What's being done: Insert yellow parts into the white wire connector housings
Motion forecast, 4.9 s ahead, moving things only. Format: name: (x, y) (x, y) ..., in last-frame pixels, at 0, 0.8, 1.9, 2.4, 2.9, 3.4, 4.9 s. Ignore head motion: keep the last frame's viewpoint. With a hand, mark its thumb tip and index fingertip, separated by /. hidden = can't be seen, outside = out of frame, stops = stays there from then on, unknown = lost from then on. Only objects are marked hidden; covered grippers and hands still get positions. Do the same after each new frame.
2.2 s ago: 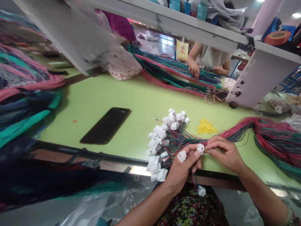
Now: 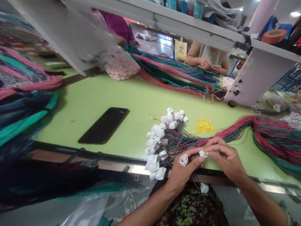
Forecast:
left hand: (204, 157)/(203, 150) (205, 159)/(205, 151) (205, 160)/(205, 154) (196, 146)/(201, 147) (205, 154)/(207, 162) (203, 160)/(203, 154) (198, 153)/(199, 153)
right hand: (208, 153)/(204, 152) (208, 154)/(204, 154) (206, 155)/(206, 152) (211, 189)/(207, 176) (210, 185)/(206, 173) (206, 155)/(205, 154) (204, 149)/(203, 149)

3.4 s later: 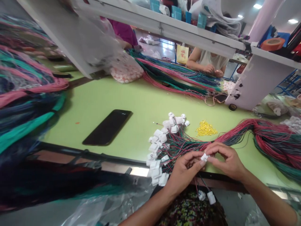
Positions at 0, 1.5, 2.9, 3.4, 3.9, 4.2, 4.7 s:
left hand: (205, 163)/(204, 157) (200, 156)/(201, 156) (203, 162)/(201, 154) stops
right hand: (208, 158)/(207, 157) (206, 152)/(204, 152) (206, 157)/(206, 156) (207, 157)/(207, 156) (206, 156)/(205, 152) stops

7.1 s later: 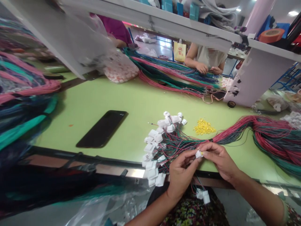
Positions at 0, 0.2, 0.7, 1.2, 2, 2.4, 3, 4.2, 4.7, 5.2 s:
wire bundle with white connectors: (177, 145) (177, 145) (177, 145) (177, 145) (178, 145) (181, 148) (177, 148) (183, 141) (182, 140) (179, 148)
left hand: (200, 160)/(200, 153) (201, 160)/(199, 153) (201, 159)/(198, 153) (201, 159)/(198, 154) (202, 167)/(204, 157) (174, 167)/(180, 150) (149, 162)/(154, 151) (140, 146)/(142, 139) (161, 168)/(174, 154) (172, 163)/(178, 141)
right hand: (203, 154)/(203, 153) (203, 154)/(202, 153) (204, 153)/(203, 154) (203, 154)/(202, 155) (205, 163)/(201, 155) (222, 208)/(220, 217) (190, 167)/(175, 160) (187, 149)/(188, 137) (189, 143)/(189, 129) (182, 173)/(179, 134)

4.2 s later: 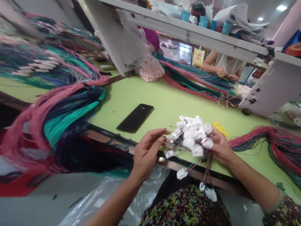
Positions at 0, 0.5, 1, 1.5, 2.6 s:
wire bundle with white connectors: (200, 139) (199, 138) (196, 145) (214, 137) (200, 137)
left hand: (164, 137)/(166, 132) (180, 158)/(191, 149) (190, 156)/(195, 138) (194, 141)/(196, 123) (224, 157)/(221, 150)
right hand: (203, 147)/(204, 136) (205, 142)/(206, 129) (197, 168)/(196, 132) (216, 131)/(214, 135) (208, 141)/(209, 135)

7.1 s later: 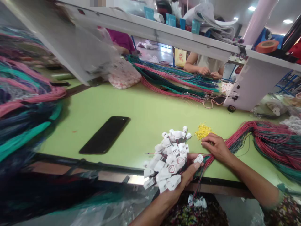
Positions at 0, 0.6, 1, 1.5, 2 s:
wire bundle with white connectors: (176, 159) (176, 163) (177, 166) (177, 167) (178, 169)
left hand: (199, 162)/(199, 158) (200, 168)/(201, 160) (199, 170)/(202, 162) (201, 170)/(204, 163) (202, 170)/(205, 164)
right hand: (203, 143)/(201, 145) (207, 167)/(202, 165) (208, 167)/(202, 167) (210, 168)/(203, 168) (205, 167)/(206, 164)

